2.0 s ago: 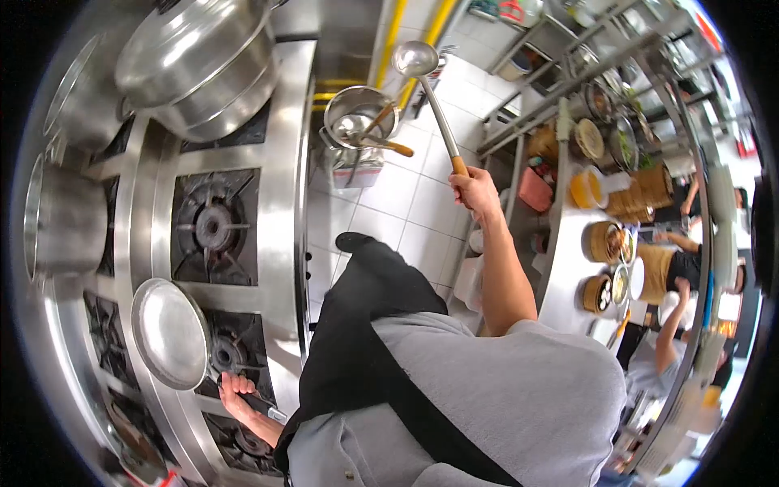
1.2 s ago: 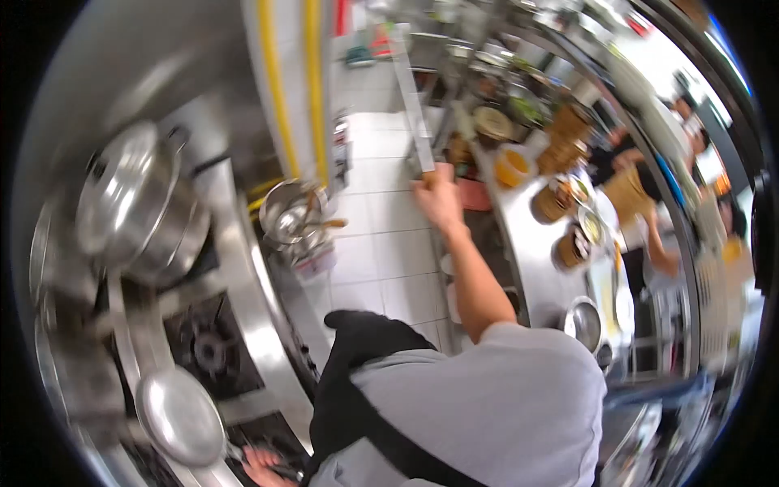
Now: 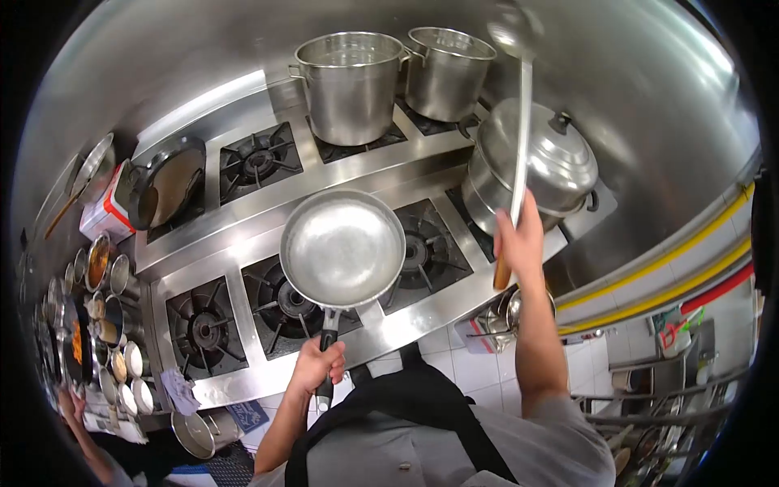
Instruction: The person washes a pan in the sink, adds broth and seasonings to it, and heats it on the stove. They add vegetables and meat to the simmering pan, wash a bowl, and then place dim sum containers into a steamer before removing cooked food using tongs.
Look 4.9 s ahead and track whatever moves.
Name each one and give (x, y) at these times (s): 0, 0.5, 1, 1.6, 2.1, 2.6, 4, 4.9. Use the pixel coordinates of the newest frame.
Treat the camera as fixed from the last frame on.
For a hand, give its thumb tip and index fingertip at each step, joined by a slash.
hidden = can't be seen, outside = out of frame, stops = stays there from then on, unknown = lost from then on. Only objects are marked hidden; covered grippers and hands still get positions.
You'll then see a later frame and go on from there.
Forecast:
long steel ladle with wooden handle: (523, 140) (374, 52) (363, 41) (395, 59) (411, 43) (375, 47) (414, 62) (381, 37)
silver frying pan with black handle: (343, 248) (326, 141) (328, 114) (341, 99) (316, 104) hidden (311, 105) (314, 107)
left hand: (343, 342)/(334, 352) (352, 202)/(348, 215) (340, 143)/(333, 152) (306, 115)/(296, 122) (297, 135)/(283, 147) unknown
right hand: (504, 216)/(515, 188) (384, 51)/(388, 55) (392, 3)/(381, 14) (429, 43)/(404, 64) (433, 57)/(435, 60) (366, 41)/(375, 40) (443, 84)/(428, 71) (391, 15)/(398, 19)

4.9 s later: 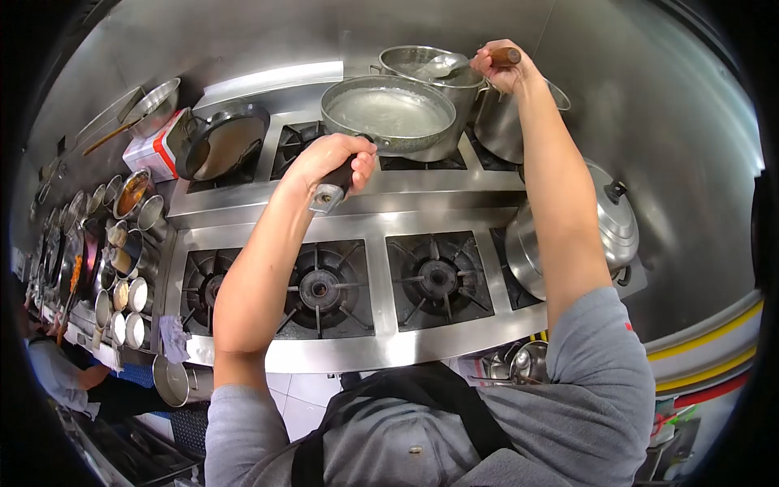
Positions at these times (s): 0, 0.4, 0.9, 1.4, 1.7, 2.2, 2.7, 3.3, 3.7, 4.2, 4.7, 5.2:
long steel ladle with wooden handle: (467, 63) (488, 68) (429, 237) (375, 297) (398, 294) (417, 290) stops
silver frying pan with black handle: (388, 114) (383, 115) (350, 196) (316, 274) (308, 285) (315, 286) stops
blue gas lighter: hidden hidden hidden hidden hidden hidden hidden hidden (365, 413) (330, 365) hidden hidden
left hand: (375, 145)/(367, 153) (365, 152)/(355, 156) (325, 273)/(318, 281) (327, 361)/(318, 371) (322, 366)/(316, 375) (307, 374)/(317, 374) (368, 375)/(375, 381) (366, 381)/(371, 387) (319, 378)/(326, 383) (302, 377)/(316, 386) (311, 378)/(310, 397) (328, 413)/(309, 415)
right hand: (484, 46)/(490, 52) (517, 65)/(514, 75) (435, 331)/(439, 276) (396, 366)/(396, 358) (402, 351)/(403, 346) (420, 331)/(427, 326) unknown

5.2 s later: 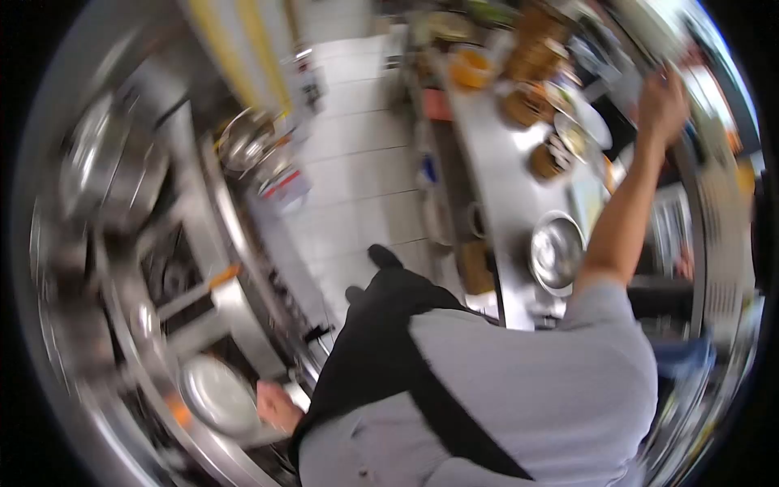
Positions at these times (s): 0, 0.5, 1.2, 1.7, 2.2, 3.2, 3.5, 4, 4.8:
long steel ladle with wooden handle: (183, 301) (184, 301) (258, 448) outside outside outside outside outside outside
left hand: (261, 381)/(279, 393) (313, 440)/(331, 450) (326, 470)/(298, 484) outside outside outside outside outside outside
right hand: (645, 70)/(647, 66) (229, 280)/(219, 273) (288, 405)/(278, 399) outside outside outside outside outside outside

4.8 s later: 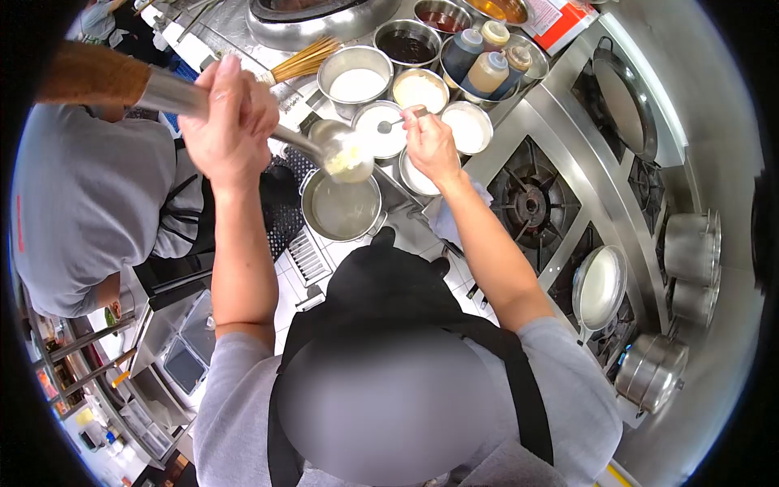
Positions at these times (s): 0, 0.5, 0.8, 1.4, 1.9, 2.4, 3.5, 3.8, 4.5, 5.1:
long steel ladle with wooden handle: (278, 131) (262, 150) (282, 134) (336, 146) (350, 140) (570, 89) (590, 343) (573, 340) (580, 344) (580, 344)
small metal seasoning spoon: (399, 121) (394, 126) (408, 125) (441, 173) (456, 168) hidden hidden hidden hidden hidden
left hand: (226, 58)/(236, 105) (202, 86)/(212, 134) (228, 63)/(237, 113) (307, 64)/(302, 117) (324, 55)/(317, 110) (623, 144)/(642, 130) (528, 311)/(530, 304) (513, 340)/(513, 333) (498, 387)/(493, 383) (499, 440)/(498, 433)
right hand: (412, 117)/(408, 116) (409, 113)/(401, 121) (430, 120)/(420, 123) (453, 171)/(448, 173) (476, 171)/(465, 175) (532, 216)/(520, 210) (599, 377)/(592, 373) (577, 376)/(565, 370) outside outside

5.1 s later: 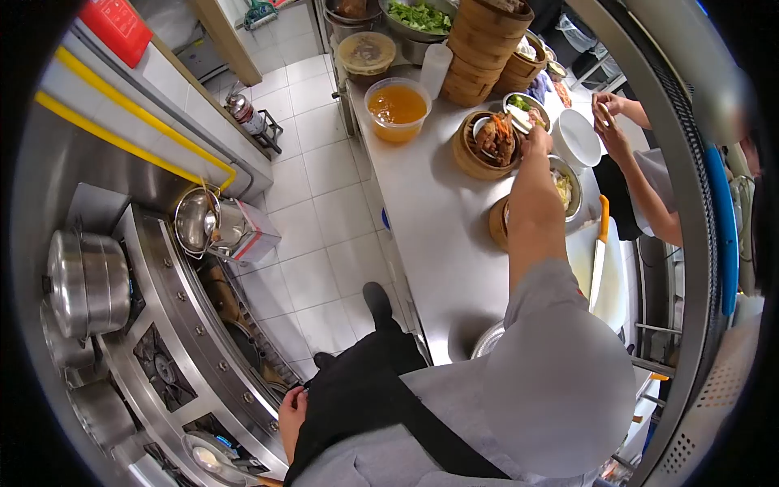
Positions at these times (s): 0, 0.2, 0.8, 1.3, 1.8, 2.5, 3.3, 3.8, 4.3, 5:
long steel ladle with wooden handle: (241, 472) (241, 472) (241, 472) (241, 472) (234, 482) (214, 459) (204, 459) (201, 455) (210, 460) (208, 456)
small steel ingredient bowl: (527, 114) (538, 105) (202, 435) outside outside outside outside (197, 486) outside outside
portion of broccoli, meat and tofu: (526, 114) (538, 105) (216, 397) outside outside outside (217, 458) (223, 447) stops
left hand: (302, 393)/(303, 391) (297, 392)/(297, 387) (211, 474)/(191, 462) outside outside outside (212, 485)/(211, 485) outside/(204, 486) outside outside
right hand: (531, 120)/(535, 119) (541, 112)/(544, 113) (227, 396)/(218, 390) outside outside (224, 468)/(216, 462) (226, 457)/(207, 458) (223, 451)/(204, 454) (226, 454)/(210, 457) (225, 448)/(209, 456)

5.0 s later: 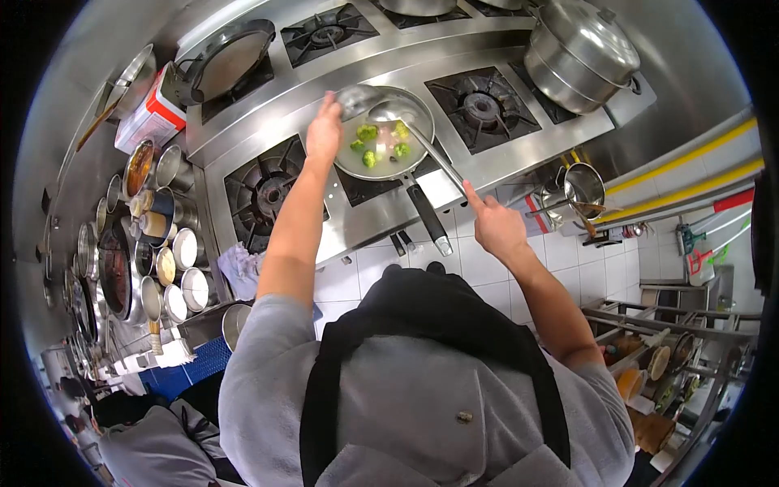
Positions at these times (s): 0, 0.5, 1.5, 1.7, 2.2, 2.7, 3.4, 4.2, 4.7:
long steel ladle with wooden handle: (438, 158) (446, 163) (448, 162) (452, 162) (448, 162) (446, 158) (419, 171) (433, 158) (579, 191)
small steel ingredient bowl: (354, 101) (359, 99) (372, 98) (375, 98) (350, 96) (370, 101) (274, 139) (289, 119) (388, 72)
left hand: (335, 117)/(340, 112) (345, 114)/(350, 111) (346, 107)/(349, 105) (338, 104)/(341, 103) (339, 115)/(342, 115) (335, 117)/(340, 113) (264, 167)/(267, 169) (279, 150)/(276, 142) (381, 109)/(388, 105)
right hand: (484, 220)/(470, 182) (490, 222)/(473, 184) (491, 225)/(477, 185) (491, 226)/(477, 187) (491, 223)/(477, 186) (486, 220)/(473, 182) (438, 190)/(437, 189) (471, 211)/(460, 178) (565, 249)/(580, 226)

